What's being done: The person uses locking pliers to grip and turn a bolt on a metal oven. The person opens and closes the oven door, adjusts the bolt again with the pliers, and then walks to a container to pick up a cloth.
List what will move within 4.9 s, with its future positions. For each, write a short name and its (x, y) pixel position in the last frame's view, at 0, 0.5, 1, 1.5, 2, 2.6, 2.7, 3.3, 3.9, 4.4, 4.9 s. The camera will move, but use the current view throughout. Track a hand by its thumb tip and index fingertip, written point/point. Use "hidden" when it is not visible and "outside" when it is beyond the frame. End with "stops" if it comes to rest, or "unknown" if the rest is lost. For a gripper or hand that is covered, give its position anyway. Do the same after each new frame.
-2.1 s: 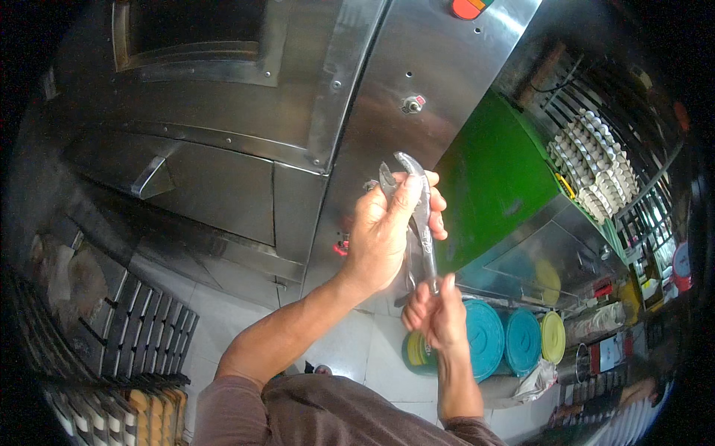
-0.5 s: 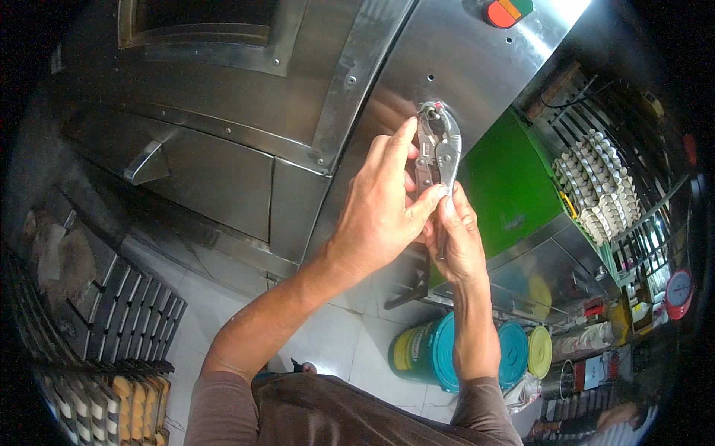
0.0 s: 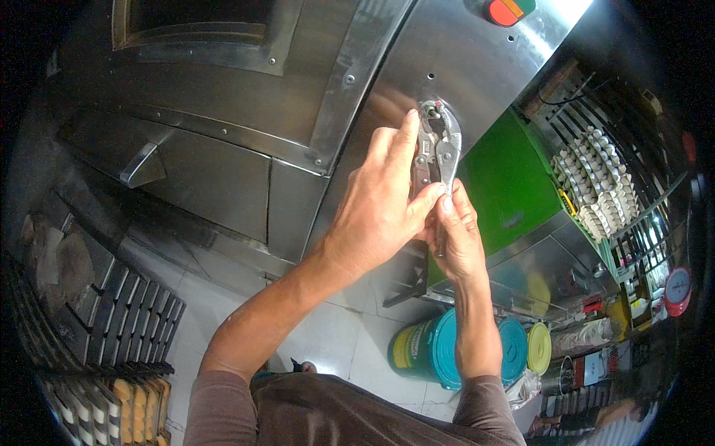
silver locking pliers: (437, 165) (435, 165) (435, 166) (437, 177) (435, 202) (436, 193) (435, 181) (434, 164) (435, 164) (438, 160) (448, 162)
left hand: (434, 189)/(412, 115) (430, 191)/(413, 112) (426, 188)/(412, 115) (441, 187)/(441, 174) (433, 196)/(445, 190) (435, 175)/(441, 160) (435, 170)/(426, 131) (431, 178)/(417, 120) (429, 175)/(416, 118) (428, 178)/(419, 115) (438, 191)/(421, 119)
right hand: (447, 190)/(431, 191) (442, 189)/(427, 190) (437, 199)/(423, 191) (438, 209)/(427, 205) (431, 286)/(431, 278) (414, 253)/(394, 210) (414, 242)/(394, 199) (418, 221)/(399, 184) (416, 213)/(390, 189) (434, 205)/(397, 199) (458, 202)/(425, 223)

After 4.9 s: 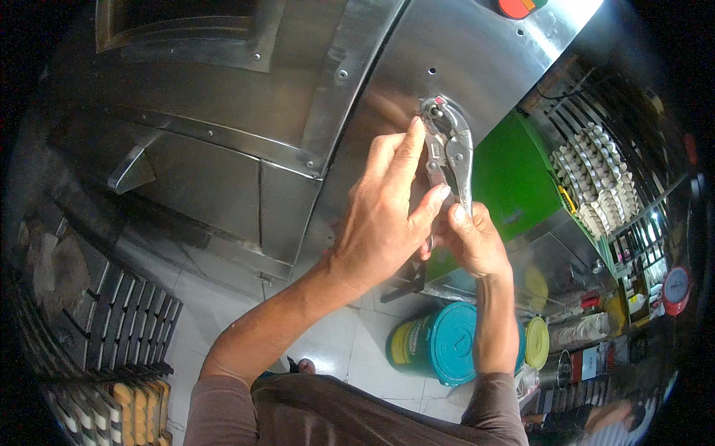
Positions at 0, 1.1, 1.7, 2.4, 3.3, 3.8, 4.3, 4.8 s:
silver locking pliers: (449, 163) hidden (455, 164) (458, 161) (462, 163) (466, 162) (472, 159) (465, 157)
left hand: (439, 194)/(421, 117) (418, 170)/(426, 103) (420, 152)/(431, 100) (413, 118)/(434, 93) (417, 116)/(434, 94) (422, 115)/(438, 95) (418, 112)/(434, 95) (417, 111)/(434, 92)

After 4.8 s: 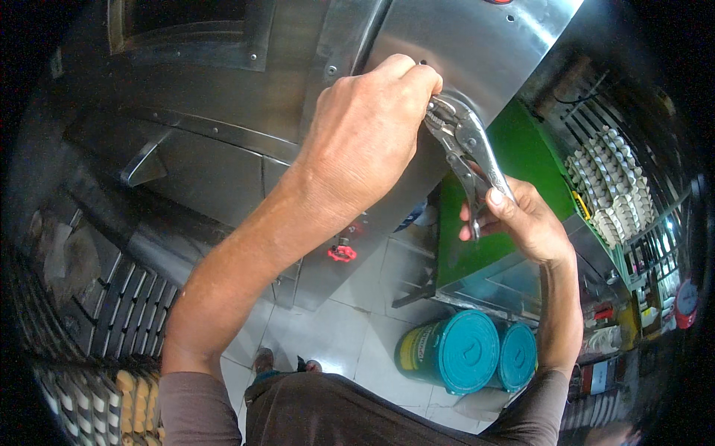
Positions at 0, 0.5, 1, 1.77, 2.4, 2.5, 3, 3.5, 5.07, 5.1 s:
silver locking pliers: (467, 154) (480, 214) (345, 260) (273, 279) (279, 278) (280, 281) (277, 280) (382, 347) (431, 310) (434, 310)
left hand: (413, 107)/(429, 86) (414, 135)/(419, 91) (349, 255)/(377, 258) (279, 282)/(292, 287) (284, 281)/(295, 288) (285, 284)/(295, 290) (280, 287)/(298, 292) (399, 317)/(411, 289) (412, 299)/(407, 283) (420, 309)/(414, 293)
right hand: (491, 192)/(465, 172) (489, 256)/(450, 213) (350, 300)/(359, 287) (448, 127)/(463, 124) (448, 127)/(463, 131) (446, 125)/(462, 131) (360, 243)/(377, 236) (360, 361)/(353, 363) (428, 326)/(428, 330) (429, 326)/(428, 331)

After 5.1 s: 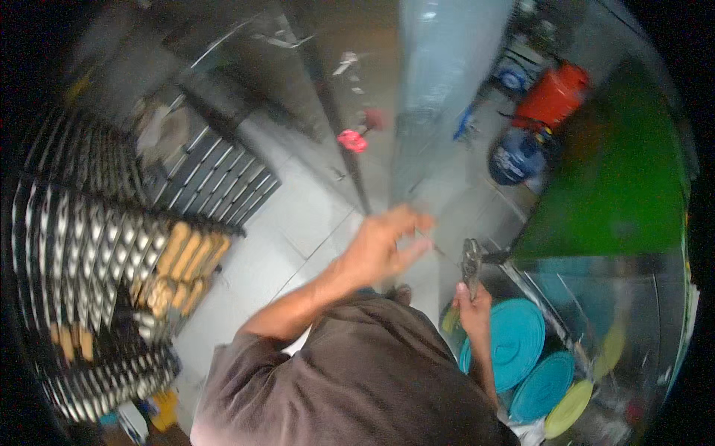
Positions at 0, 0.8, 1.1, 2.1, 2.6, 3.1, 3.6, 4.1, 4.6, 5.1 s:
left hand: (424, 245)/(426, 222) (393, 295)/(397, 281) (407, 299)/(410, 281) (396, 169)/(392, 149) (351, 314)/(341, 310) (300, 279)/(299, 266) (215, 134)/(221, 127) (183, 157)/(181, 155) (215, 185)/(215, 176) (234, 283)/(229, 284)

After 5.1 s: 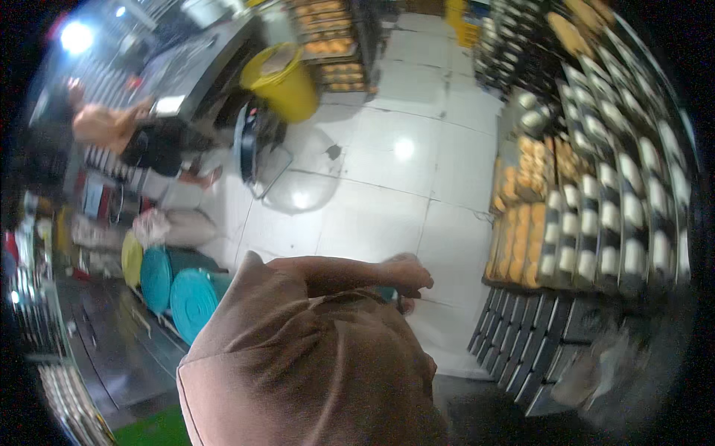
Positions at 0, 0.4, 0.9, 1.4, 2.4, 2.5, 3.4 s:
brownish-grey cloth: (279, 59) (279, 59) (279, 59) (279, 59) (271, 60) (266, 54) (303, 33)
left hand: (416, 298)/(426, 288) (341, 265)/(350, 251) (301, 185)/(304, 183) (288, 122)/(286, 115) (267, 74)/(267, 73) (264, 64)/(265, 62) (289, 20)/(293, 20)
right hand: (424, 353)/(424, 351) (407, 309)/(409, 311) (368, 217)/(370, 222) (356, 124)/(361, 126) (317, 83)/(327, 88) (312, 80)/(322, 85) (309, 29)/(314, 36)

